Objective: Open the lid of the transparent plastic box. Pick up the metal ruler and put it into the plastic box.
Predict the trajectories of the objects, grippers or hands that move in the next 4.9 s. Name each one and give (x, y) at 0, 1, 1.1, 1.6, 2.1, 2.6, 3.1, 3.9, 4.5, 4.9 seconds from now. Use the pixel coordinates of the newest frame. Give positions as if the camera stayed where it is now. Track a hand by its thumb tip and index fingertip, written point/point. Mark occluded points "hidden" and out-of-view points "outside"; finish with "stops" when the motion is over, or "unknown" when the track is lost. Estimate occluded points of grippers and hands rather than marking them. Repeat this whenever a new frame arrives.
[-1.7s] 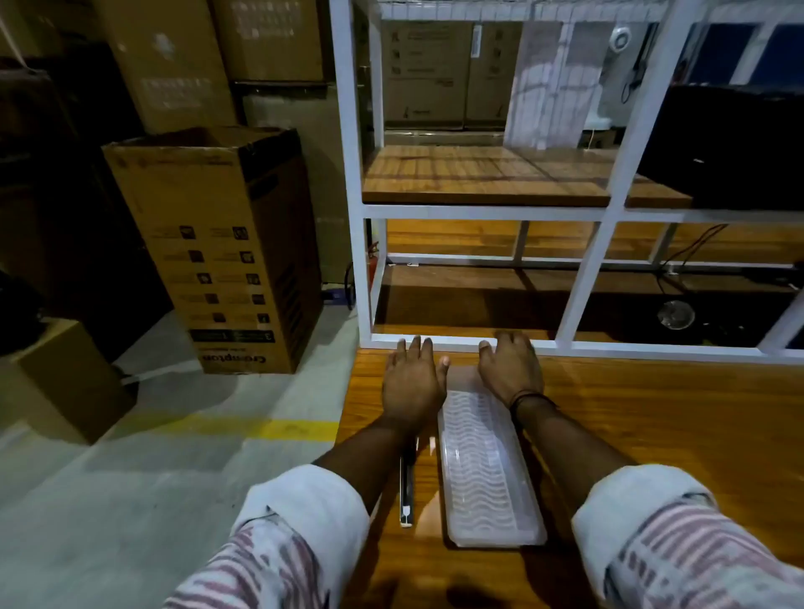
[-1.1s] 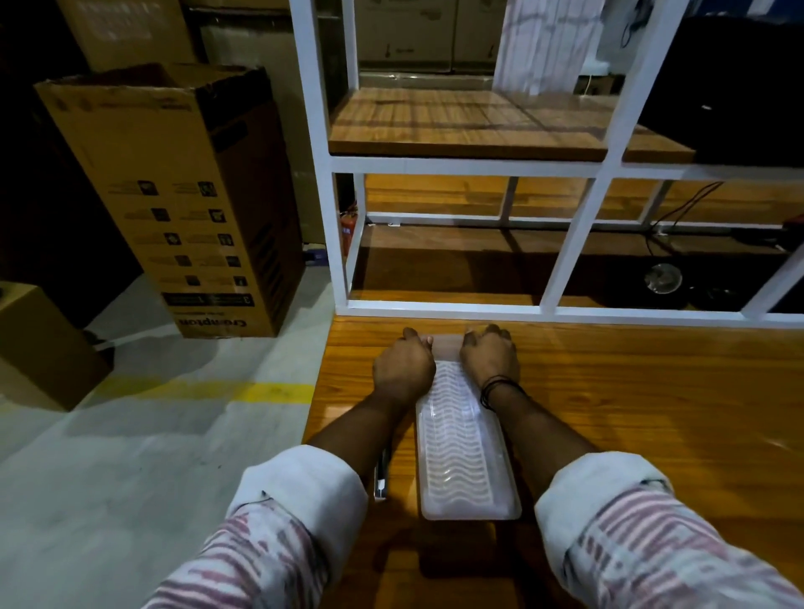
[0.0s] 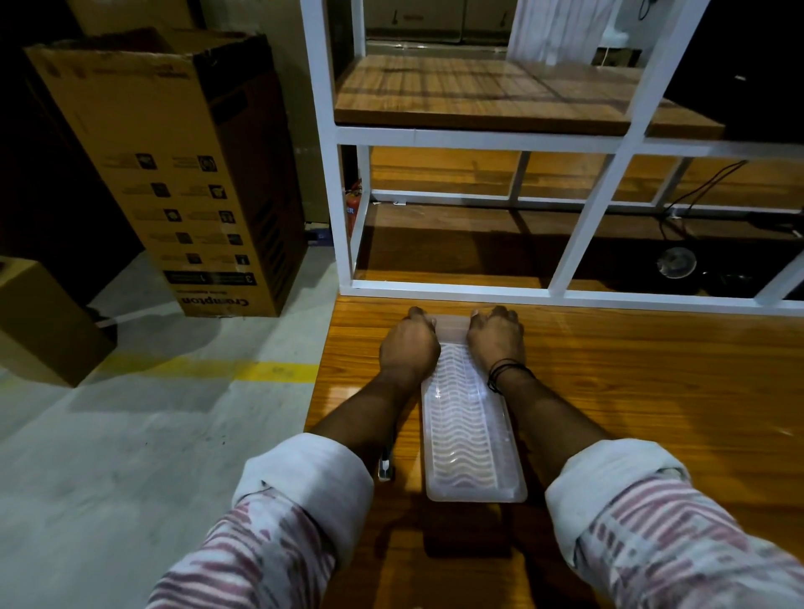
transparent plastic box with hinged lid: (470, 414) (464, 411) (461, 409) (460, 404) (458, 399) (462, 411) (462, 419) (471, 414) (474, 411) (457, 423)
left hand: (429, 318)/(419, 316) (427, 317)/(418, 318) (428, 317)/(418, 317) (427, 318)/(420, 321) (427, 317)/(421, 320) (423, 325)/(425, 332) (421, 332)/(427, 342) (425, 337)/(432, 364) (422, 336)/(428, 365) (374, 377)/(369, 384)
right hand: (476, 309)/(493, 315) (432, 387)/(438, 371) (417, 433)/(436, 402) (421, 490)/(443, 447) (414, 480)/(441, 442) (414, 400)/(450, 351) (417, 377)/(439, 364) (536, 366)/(531, 369) (534, 394)/(552, 391) (493, 359)/(488, 342)

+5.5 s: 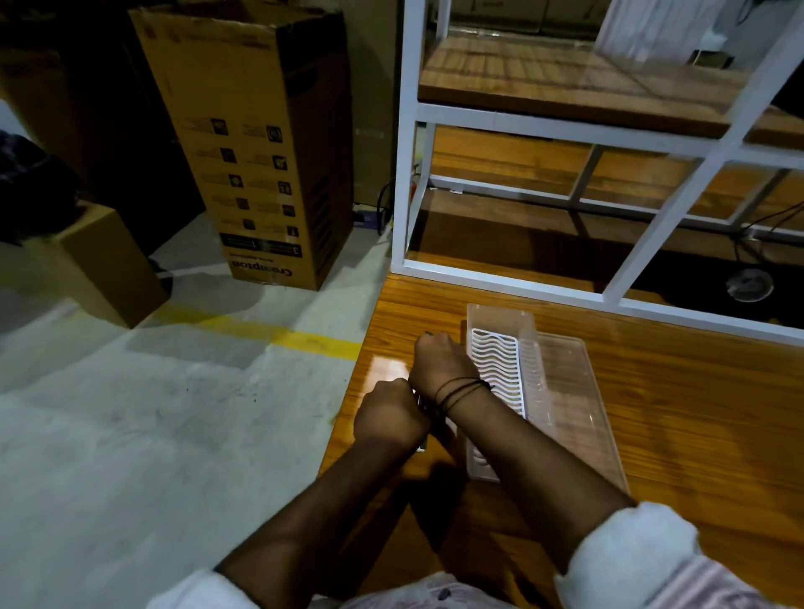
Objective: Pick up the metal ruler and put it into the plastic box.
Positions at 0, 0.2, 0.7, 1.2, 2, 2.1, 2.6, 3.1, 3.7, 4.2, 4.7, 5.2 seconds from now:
slim metal utility knife: (418, 402) (417, 402) (413, 393) (451, 316) (484, 313) (484, 314) (480, 314) (476, 316) (476, 312) stops
left hand: (425, 413)/(414, 411) (421, 410)/(412, 408) (423, 404)/(414, 410) (463, 346)/(446, 341) (492, 400)/(480, 298) (491, 400)/(480, 299) (486, 395)/(474, 296) (483, 395)/(472, 293) (483, 386)/(468, 286) (482, 381)/(465, 280) (479, 381)/(464, 284) (475, 372)/(467, 302)
right hand: (419, 368)/(422, 355) (424, 367)/(427, 353) (417, 366)/(423, 358) (455, 300)/(452, 309) (483, 306)/(476, 303) (482, 309)/(476, 303) (479, 315)/(477, 289) (475, 321)/(478, 287) (475, 329)/(486, 281) (470, 335)/(483, 278) (470, 338)/(482, 284) (454, 335)/(468, 331)

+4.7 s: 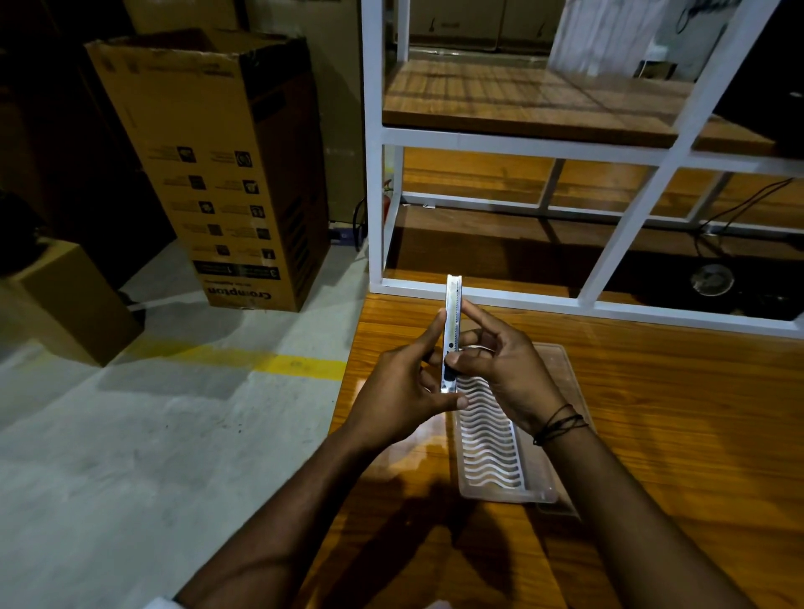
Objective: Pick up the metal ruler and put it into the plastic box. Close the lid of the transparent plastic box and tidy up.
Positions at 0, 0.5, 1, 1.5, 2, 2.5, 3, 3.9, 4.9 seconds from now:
transparent plastic box with hinged lid: (501, 423) (501, 423) (501, 423) (501, 423) (501, 423) (501, 423) (512, 410) (506, 408) (489, 400)
slim metal utility knife: (451, 334) (448, 333) (453, 343) (478, 383) (478, 394) (480, 407) stops
left hand: (464, 400)/(441, 303) (460, 390)/(446, 321) (477, 399)/(449, 331) (470, 397)/(461, 356) (467, 402)/(455, 358) stops
right hand: (452, 357)/(460, 301) (436, 355)/(449, 350) (462, 358)/(460, 354) (478, 401)/(478, 373) (474, 410)/(476, 397) (507, 375)/(510, 365) (533, 424)/(580, 416) (487, 368)/(514, 365) (473, 385)/(509, 357)

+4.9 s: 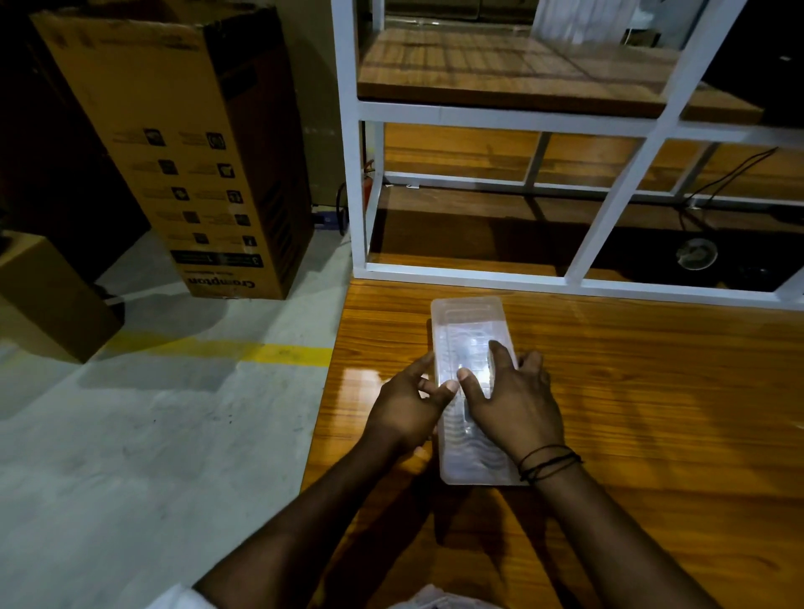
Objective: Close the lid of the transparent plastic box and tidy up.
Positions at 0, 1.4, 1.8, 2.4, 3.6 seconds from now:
left hand: (458, 380)/(444, 348) (466, 353)/(446, 300) (451, 367)/(452, 324) (444, 478)/(459, 358) (460, 395)/(452, 328)
right hand: (461, 370)/(497, 340) (469, 330)/(488, 300) (476, 336)/(483, 326) (510, 487)/(480, 371) (458, 382)/(465, 363)

